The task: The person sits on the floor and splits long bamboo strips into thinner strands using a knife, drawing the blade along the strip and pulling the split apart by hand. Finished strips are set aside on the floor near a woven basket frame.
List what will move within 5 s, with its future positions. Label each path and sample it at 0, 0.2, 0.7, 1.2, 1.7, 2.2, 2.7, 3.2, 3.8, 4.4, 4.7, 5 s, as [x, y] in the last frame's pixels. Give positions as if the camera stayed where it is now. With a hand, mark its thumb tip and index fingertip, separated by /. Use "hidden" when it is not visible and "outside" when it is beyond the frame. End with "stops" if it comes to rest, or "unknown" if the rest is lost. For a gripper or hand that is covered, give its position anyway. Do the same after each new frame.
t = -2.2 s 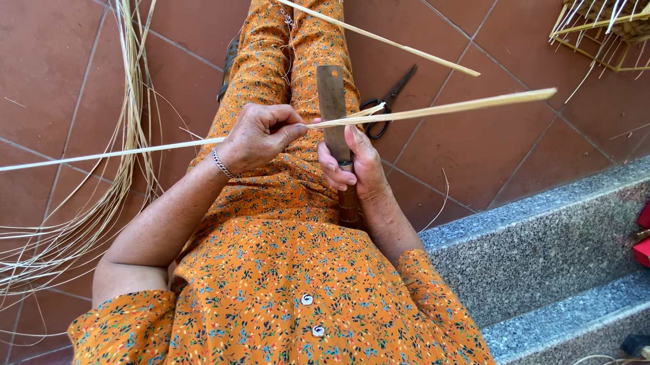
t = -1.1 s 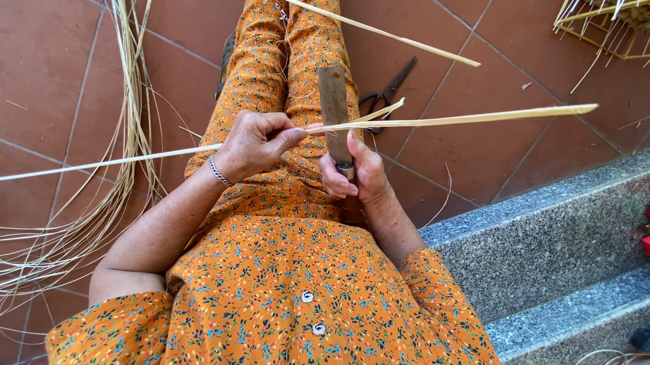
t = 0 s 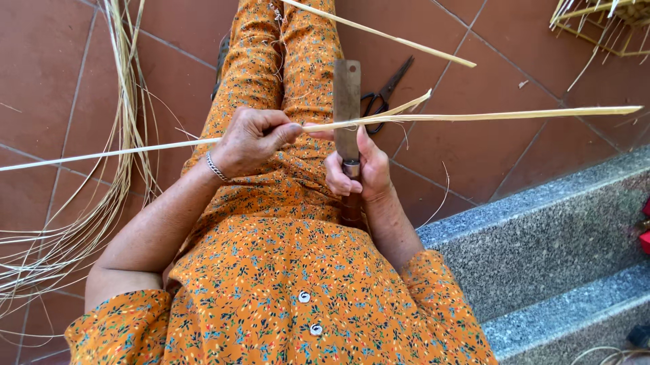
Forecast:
cleaver knife with wooden handle: [347, 140] [349, 143] [337, 138] [334, 153] [337, 104] [358, 94] [391, 95] [417, 98] [336, 127] [334, 125] [330, 130] [328, 132]
long thin bamboo strip: [313, 128] [315, 131] [318, 124] [352, 109] [350, 92] [317, 94] [309, 85] [307, 81] [331, 98] [311, 113] [306, 121] [306, 122]
left hand: [299, 130]/[294, 136] [302, 132]/[296, 135] [311, 124]/[302, 113] [346, 124]/[348, 115] [345, 96]/[340, 94] [294, 74]/[292, 77] [179, 46]/[178, 54] outside/[59, 36] [394, 12]/[396, 40] [302, 117]/[301, 118] [300, 124]/[292, 131] [299, 127]/[296, 133]
right hand: [367, 127]/[311, 127] [367, 129]/[313, 130] [355, 123]/[318, 122] [338, 130]/[324, 139] [334, 108]/[329, 115] [351, 85]/[344, 82] [385, 80]/[377, 77] [416, 75]/[408, 70] [331, 107]/[323, 100] [327, 122]/[313, 105] [321, 129]/[302, 114] [318, 133]/[305, 124]

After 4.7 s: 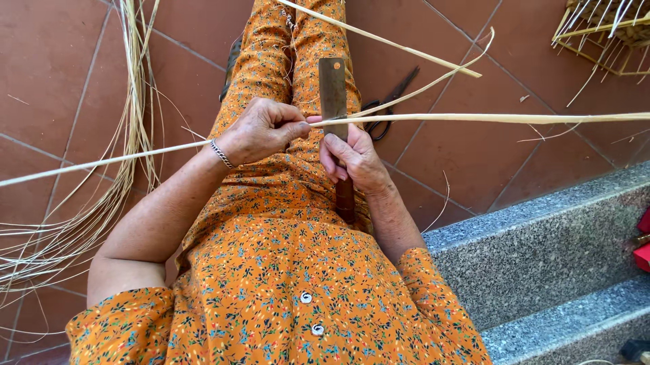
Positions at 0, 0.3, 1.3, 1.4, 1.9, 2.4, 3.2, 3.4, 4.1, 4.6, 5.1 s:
cleaver knife with wooden handle: [337, 135] [335, 137] [403, 136] [395, 131] [375, 128] [375, 117] stops
long thin bamboo strip: [315, 125] [315, 126] [305, 74] [308, 78] [322, 98] [333, 188] [431, 310] [245, 225] [236, 117] [200, 84] [237, 61]
left hand: [309, 128]/[300, 134] [307, 131]/[303, 136] [289, 82]/[286, 80] [288, 84]/[284, 82] [291, 101]/[289, 100] [270, 185]/[265, 179] [136, 212]/[125, 213] [139, 190]/[125, 193] [149, 116]/[141, 121] [186, 87]/[176, 93] [181, 76]/[176, 80]
right hand: [329, 133]/[312, 118] [326, 137]/[313, 127] [393, 112]/[417, 93] [387, 127]/[412, 100] [379, 106]/[394, 93] [404, 195]/[364, 184] [448, 246]/[401, 240] [453, 150]/[412, 161] [467, 20]/[443, 33] [418, 26]/[380, 3] [259, 26]/[251, 38]

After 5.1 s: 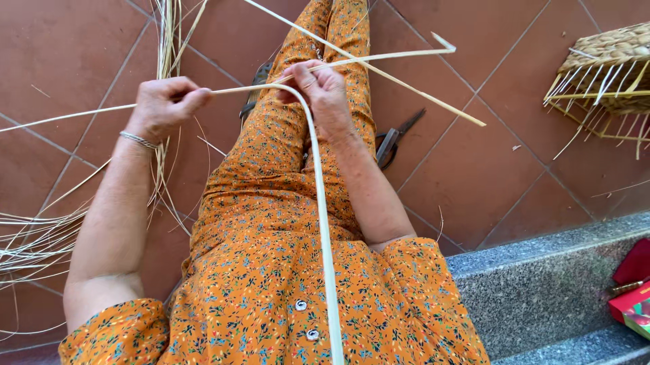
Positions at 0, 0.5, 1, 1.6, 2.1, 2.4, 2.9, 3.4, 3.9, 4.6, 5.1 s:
long thin bamboo strip: [269, 86] [236, 79] [269, 63] [277, 317] [366, 285] [192, 247] [186, 142] [225, 137] [198, 109] [187, 109] [266, 103]
left hand: [213, 92]/[207, 95] [216, 73]/[207, 79] [239, 66]/[230, 76] [245, 273]/[205, 257] [190, 257]/[160, 251] [145, 192]/[124, 195] [183, 146]/[163, 144] [213, 139]/[203, 134] [179, 110]/[173, 113] [184, 108]/[179, 118] [252, 110]/[241, 121]
right hand: [297, 60]/[286, 68] [308, 19]/[300, 35] [288, 20]/[275, 25] [352, 290]/[320, 281] [316, 343]/[285, 312] [379, 168]/[347, 173] [398, 30]/[369, 44] [256, 124]/[243, 123] [306, 54]/[293, 61] [321, 29]/[309, 34] [306, 75]/[288, 77]

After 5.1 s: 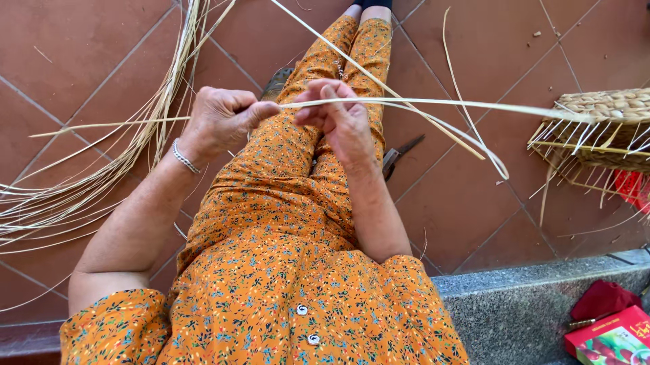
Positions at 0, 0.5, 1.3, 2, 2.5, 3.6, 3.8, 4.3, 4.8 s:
long thin bamboo strip: [289, 105] [323, 209] [271, 239] [245, 132] [253, 108] [339, 87] [305, 112] [351, 39] [351, 39]
long thicker bamboo strip: hidden hidden hidden hidden hidden [151, 126] [303, 14] outside [540, 152]
left hand: [274, 110]/[260, 119] [287, 228]/[255, 210] [159, 224]/[142, 213] [127, 132]/[119, 134] [130, 123]/[126, 121] [50, 115]/[59, 135] [75, 87]/[87, 106] [158, 40]/[151, 35] outside
right hand: [334, 86]/[315, 85] [341, 217]/[318, 201] [332, 221]/[336, 219] [359, 105]/[360, 114] [361, 82]/[362, 90] [307, 75]/[306, 78] [257, 106]/[262, 115] [317, 117]/[302, 124] [400, 162]/[398, 165]

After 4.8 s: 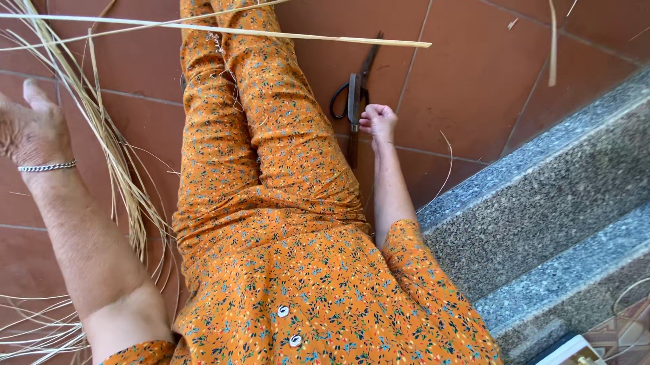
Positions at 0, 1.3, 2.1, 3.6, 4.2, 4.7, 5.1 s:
cleaver knife with wooden handle: [352, 117] [372, 144] [258, 180] [269, 140] [248, 159] [260, 131] [267, 115]
long thin bamboo strip: [152, 25] [245, 104] [221, 152] [238, 129] [222, 136] [228, 126] [220, 132]
left hand: [40, 79]/[8, 80] [209, 157]/[219, 156] [210, 209]/[217, 203] [153, 248]/[143, 218] [201, 202]/[205, 199] [154, 251]/[157, 246] [125, 266]/[131, 259]
right hand: [363, 89]/[365, 92] [377, 125]/[349, 132] [243, 175]/[235, 164] [257, 127]/[261, 120] [237, 151]/[236, 143] [253, 123]/[255, 113] [257, 107]/[262, 98]

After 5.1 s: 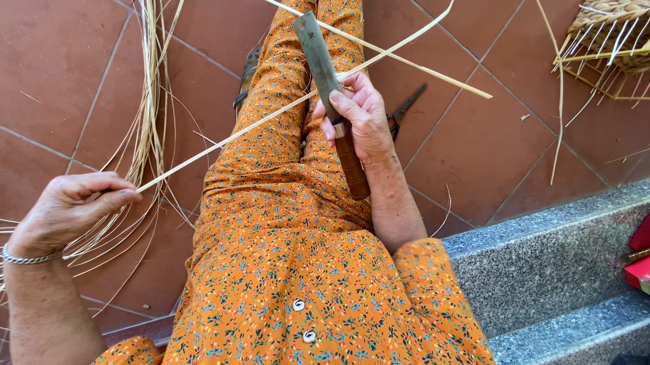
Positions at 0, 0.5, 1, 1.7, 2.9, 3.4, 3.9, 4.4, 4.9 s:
cleaver knife with wooden handle: [333, 104] [353, 92] [353, 92] [310, 121] [421, 81] [435, 85] [306, 140] [309, 134] [327, 120]
long thin bamboo strip: [310, 95] [304, 91] [305, 90] [344, 79] [317, 94] [318, 43] [376, 59] [386, 64] [372, 72]
left hand: [129, 199]/[137, 195] [87, 194]/[94, 195] [91, 175]/[90, 168] [255, 134]/[253, 133] [186, 143]/[188, 146] [220, 110]/[220, 103] [283, 119]/[286, 114] [277, 138]/[279, 136] [248, 155]/[255, 154]
right hand: [335, 92]/[339, 87] [356, 76]/[361, 68] [356, 74]/[361, 69] [313, 111]/[316, 104] [436, 61]/[441, 53] [448, 74]/[450, 56] [306, 128]/[302, 112] [313, 126]/[309, 115] [333, 113]/[338, 102]

